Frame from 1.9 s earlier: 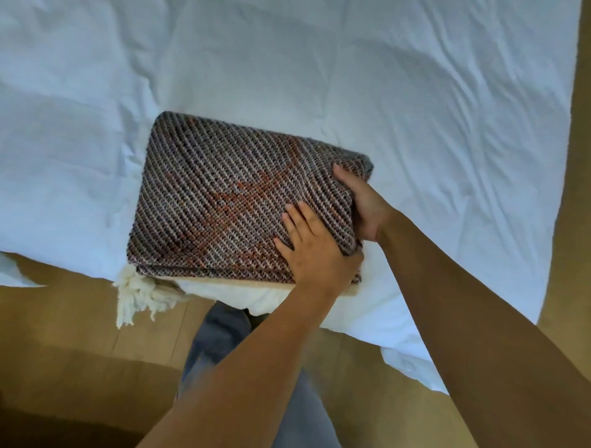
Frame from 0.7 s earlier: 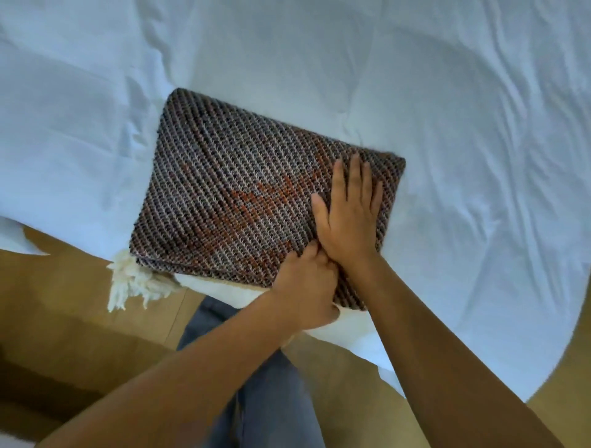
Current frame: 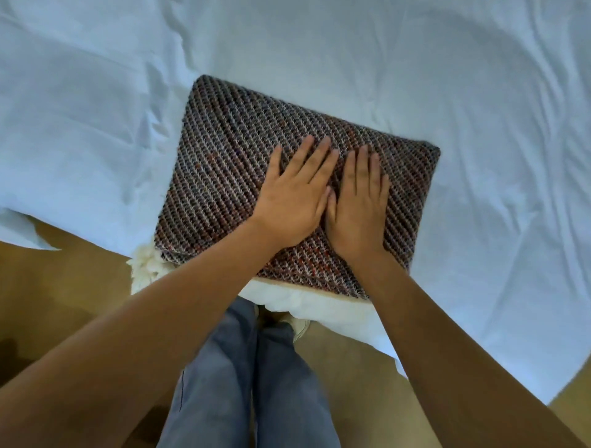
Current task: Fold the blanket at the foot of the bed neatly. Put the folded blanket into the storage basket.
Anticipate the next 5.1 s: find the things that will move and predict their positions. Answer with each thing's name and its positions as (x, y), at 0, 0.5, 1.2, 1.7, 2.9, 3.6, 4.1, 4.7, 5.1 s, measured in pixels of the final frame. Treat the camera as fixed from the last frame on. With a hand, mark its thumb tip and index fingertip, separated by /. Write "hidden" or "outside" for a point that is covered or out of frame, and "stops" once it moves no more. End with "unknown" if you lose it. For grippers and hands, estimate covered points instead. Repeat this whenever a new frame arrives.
brown woven blanket with tassels: (295, 192) (297, 191) (295, 204) (476, 398) outside outside outside hidden hidden
left hand: (329, 181)/(329, 141) (237, 147)/(196, 107) (254, 189)/(226, 126) (444, 371)/(423, 245) outside unknown
right hand: (331, 183)/(356, 147) (327, 179)/(355, 150) (358, 201)/(402, 212) outside outside unknown

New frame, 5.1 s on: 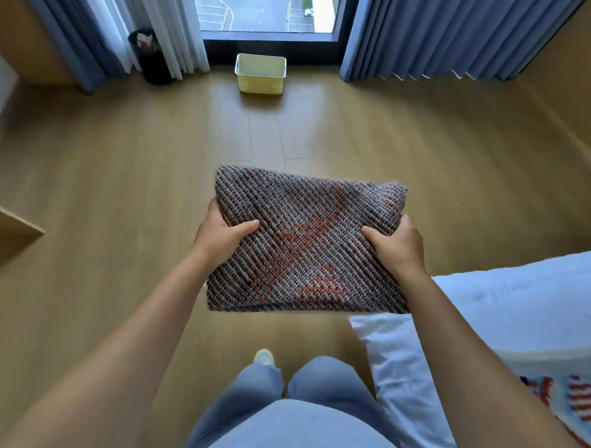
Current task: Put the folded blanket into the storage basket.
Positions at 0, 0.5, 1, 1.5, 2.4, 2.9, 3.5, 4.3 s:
brown woven blanket with tassels: (309, 243) (324, 75) (304, 5) outside outside (259, 39) (258, 49) (261, 67)
left hand: (258, 219)/(233, 193) (286, 84)/(267, 71) (275, 19)/(258, 13) outside outside (246, 54)/(240, 54) (251, 62)/(242, 53) (252, 85)/(252, 72)
right hand: (363, 224)/(383, 218) (358, 94)/(372, 93) (332, 24)/(342, 25) outside outside (276, 54)/(281, 54) (272, 70)/(280, 61) (271, 86)/(270, 74)

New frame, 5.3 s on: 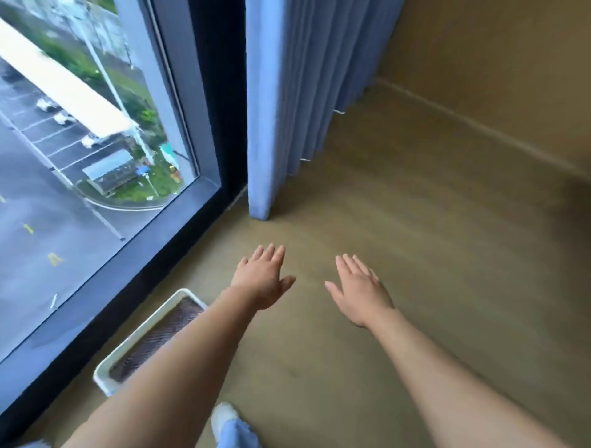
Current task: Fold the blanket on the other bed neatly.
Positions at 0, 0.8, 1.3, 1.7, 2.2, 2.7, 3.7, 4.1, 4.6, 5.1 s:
left hand: (294, 270)/(281, 238) outside outside outside outside outside outside outside outside outside
right hand: (324, 275)/(336, 247) outside outside outside outside outside outside outside outside outside

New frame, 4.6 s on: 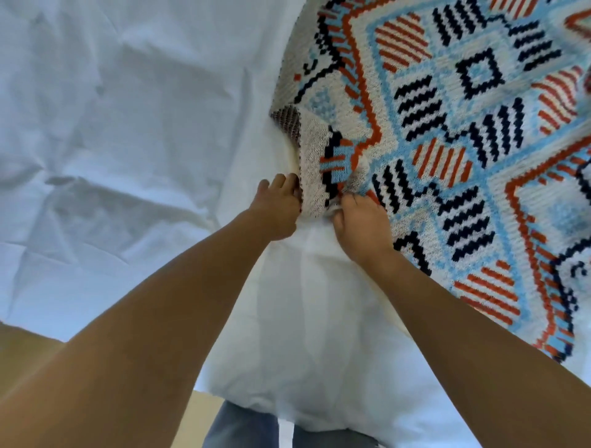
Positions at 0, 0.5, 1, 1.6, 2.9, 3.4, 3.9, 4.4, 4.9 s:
grey, orange and blue geometric blanket: (471, 102) (428, 120) (417, 150) (465, 186) outside outside (588, 166) outside (573, 72)
left hand: (297, 217)/(291, 196) (180, 257)/(152, 288) (188, 293)/(184, 256) (386, 330)/(409, 301) outside/(541, 429) outside/(587, 425) outside/(590, 261) outside/(588, 178) (557, 173)/(543, 167)
right hand: (338, 206)/(342, 202) (246, 281)/(252, 276) (249, 312)/(251, 285) (481, 372)/(486, 348) outside/(578, 443) outside outside outside outside/(583, 105)

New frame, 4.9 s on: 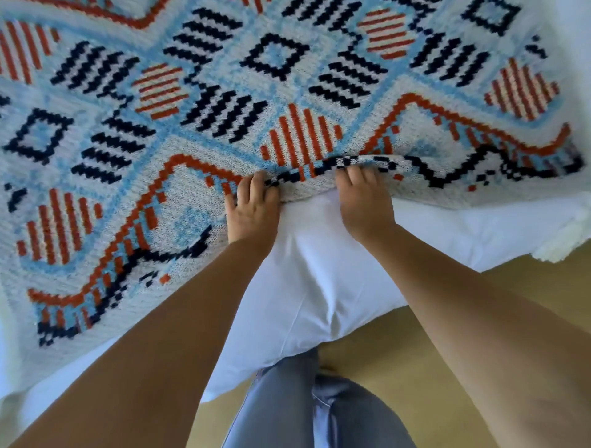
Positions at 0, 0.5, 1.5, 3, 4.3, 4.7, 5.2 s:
grey, orange and blue geometric blanket: (275, 69) (278, 54) (246, 90) (419, 33) outside outside outside
left hand: (273, 205)/(270, 190) (320, 273)/(311, 245) (205, 284)/(194, 281) (546, 201)/(525, 179) outside/(588, 126) outside (580, 55)/(555, 46)
right hand: (355, 190)/(343, 168) (356, 246)/(358, 240) (261, 260)/(251, 258) outside outside outside outside

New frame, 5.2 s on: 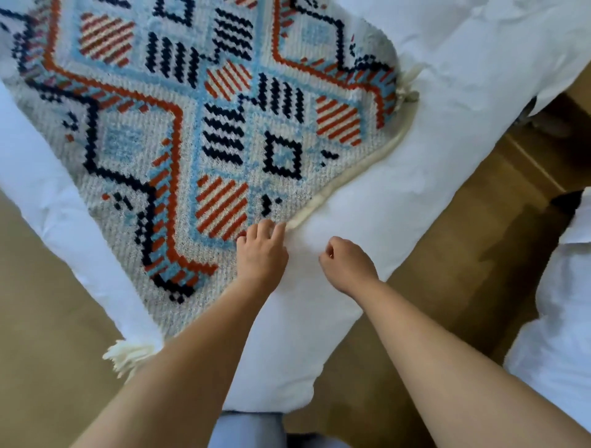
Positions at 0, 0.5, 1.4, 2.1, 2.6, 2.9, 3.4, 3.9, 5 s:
grey, orange and blue geometric blanket: (222, 83) (234, 76) (273, 69) (266, 77) (255, 92) (246, 86) (240, 84) (225, 74) outside
left hand: (280, 243)/(280, 218) (316, 208)/(316, 186) (406, 164)/(409, 154) (363, 180)/(363, 158) (299, 229)/(300, 215) (282, 249)/(280, 228) (237, 282)/(224, 258) (210, 297)/(194, 264) (59, 117)/(48, 135)
right hand: (327, 251)/(331, 259) (365, 183)/(367, 183) (459, 113)/(460, 112) (418, 124)/(425, 140) (361, 173)/(363, 182) (351, 170)/(358, 185) (311, 227)/(315, 232) (270, 219)/(276, 227) (186, 93)/(181, 107)

